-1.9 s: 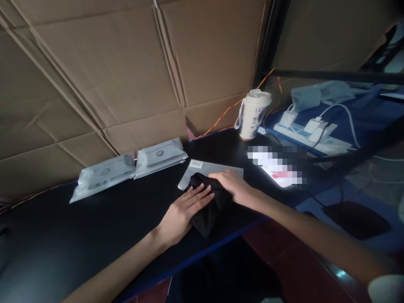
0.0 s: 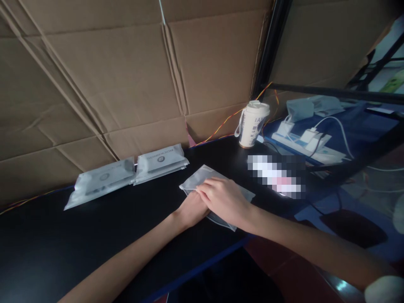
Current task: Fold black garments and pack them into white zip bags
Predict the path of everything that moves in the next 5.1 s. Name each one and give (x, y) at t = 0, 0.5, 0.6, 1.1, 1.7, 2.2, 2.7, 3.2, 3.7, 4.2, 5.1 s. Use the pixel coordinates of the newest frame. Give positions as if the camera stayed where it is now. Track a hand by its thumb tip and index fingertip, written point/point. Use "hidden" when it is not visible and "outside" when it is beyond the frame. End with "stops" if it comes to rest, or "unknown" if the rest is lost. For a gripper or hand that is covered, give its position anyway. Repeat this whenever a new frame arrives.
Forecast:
frosted white zip bag with dark label: (215, 192) (217, 201) (219, 204) (223, 206) (225, 199) (226, 193) (221, 193) (210, 165) (204, 160) stops
frosted white zip bag with logo: (103, 178) (103, 178) (103, 178) (103, 178) (103, 178) (103, 178) (103, 178) (103, 178) (103, 178) (104, 178) (142, 223)
left hand: (215, 201)/(216, 206) (191, 176)/(191, 184) (194, 177)/(193, 183) (190, 172)/(188, 181) (207, 192)/(205, 204) (218, 214)/(212, 230) (209, 201)/(209, 216) (205, 202)/(206, 214) (195, 206)/(197, 215) (112, 193)/(112, 189) (148, 240)/(153, 239)
right hand: (204, 191)/(201, 198) (192, 190)/(198, 195) (186, 184)/(194, 187) (191, 173)/(192, 177) (197, 162)/(199, 166) (198, 168)/(199, 160) (200, 189)/(204, 170) (195, 160)/(193, 157) (190, 152)/(191, 153) (193, 164)/(194, 168) (187, 223)/(178, 212)

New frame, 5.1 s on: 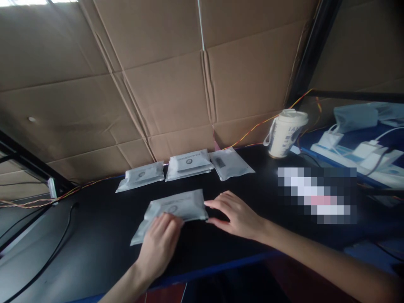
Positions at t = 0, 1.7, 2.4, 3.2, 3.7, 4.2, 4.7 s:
frosted white zip bag with logo: (173, 211) (226, 221) (220, 219) (241, 214) (261, 202) (257, 203) (257, 203)
left hand: (178, 225)/(182, 226) (188, 204)/(191, 203) (197, 206)/(195, 216) (194, 209)/(183, 189) (190, 199)/(184, 182) (225, 234)/(216, 203) (171, 200)/(171, 195)
right hand: (211, 218)/(205, 207) (234, 271)/(241, 286) (224, 194)/(234, 204) (253, 197)/(258, 197) (265, 183)/(268, 169) (242, 206)/(244, 184) (243, 206)/(246, 185)

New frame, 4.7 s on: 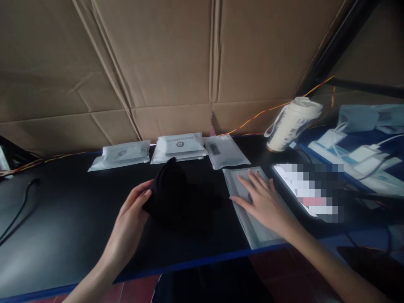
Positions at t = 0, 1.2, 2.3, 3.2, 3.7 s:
black garment: (177, 195) (166, 207) (158, 219) (169, 220) (169, 217)
left hand: (152, 190)/(153, 183) (100, 205)/(98, 198) (85, 245)/(91, 232) (171, 212)/(171, 185) (180, 238)/(181, 199)
right hand: (233, 199)/(239, 177) (212, 189)/(209, 184) (229, 245)/(225, 242) (185, 204)/(189, 180) (186, 221)/(185, 186)

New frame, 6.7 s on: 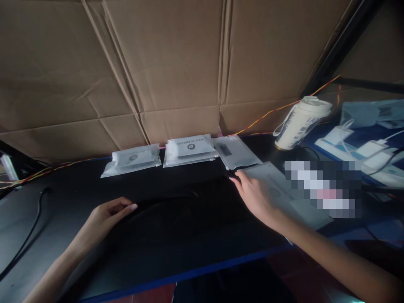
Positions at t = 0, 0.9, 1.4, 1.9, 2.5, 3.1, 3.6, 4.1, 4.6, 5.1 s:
black garment: (186, 207) (192, 211) (185, 216) (185, 212) (187, 210) (187, 209) (186, 214) (185, 212) (184, 210) (185, 204)
left hand: (137, 206)/(133, 212) (189, 221)/(188, 198) (146, 207)/(142, 194) (148, 195)/(149, 194) (145, 186)/(152, 189) (148, 191)/(153, 198) (148, 206)/(152, 205) (141, 200)/(147, 196) unknown
right hand: (233, 178)/(236, 178) (210, 204)/(212, 183) (210, 204)/(214, 181) (211, 203)/(214, 181) (211, 202)/(215, 181) (211, 202)/(214, 182) (211, 204)/(213, 181) (211, 206)/(213, 182) (211, 204)/(214, 181) (212, 201)/(213, 181)

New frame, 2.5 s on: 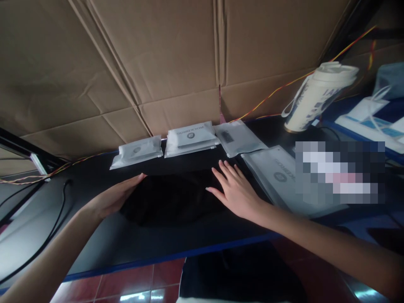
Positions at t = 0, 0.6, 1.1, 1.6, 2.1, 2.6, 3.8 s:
black garment: (186, 197) (186, 196) (185, 200) (184, 199) (183, 197) (181, 191) (202, 191)
left hand: (144, 176)/(153, 178) (147, 180)/(154, 186) (149, 194)/(154, 192) (142, 188)/(150, 185) unknown
right hand: (210, 189)/(214, 169) (209, 189)/(213, 170) (209, 191)/(213, 169) (209, 193)/(212, 170) (209, 191)/(213, 169) (209, 188)/(212, 169) (218, 191)/(218, 180)

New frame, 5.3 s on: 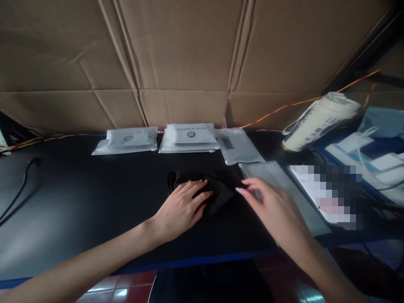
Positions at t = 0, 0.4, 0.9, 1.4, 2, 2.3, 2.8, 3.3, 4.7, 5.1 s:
black garment: (205, 193) (208, 194) (207, 195) (187, 194) (192, 200) (192, 201) (188, 200) (203, 189) (207, 182) (207, 178)
left hand: (204, 206)/(213, 195) (205, 212)/(216, 205) (209, 208)/(216, 205) (175, 165)/(184, 172) (194, 188)/(192, 193) (195, 187)/(192, 192) (187, 182)/(185, 196) (191, 191)/(189, 183) (212, 177)/(215, 175) (211, 176)/(213, 172)
right hand: (242, 190)/(242, 186) (238, 205)/(251, 209) (237, 199)/(241, 197) (185, 222)/(171, 218) (183, 239)/(171, 238) (203, 208)/(211, 206) (185, 205)/(203, 201) (229, 189)/(217, 182) (222, 178)/(222, 166) (226, 175)/(220, 167)

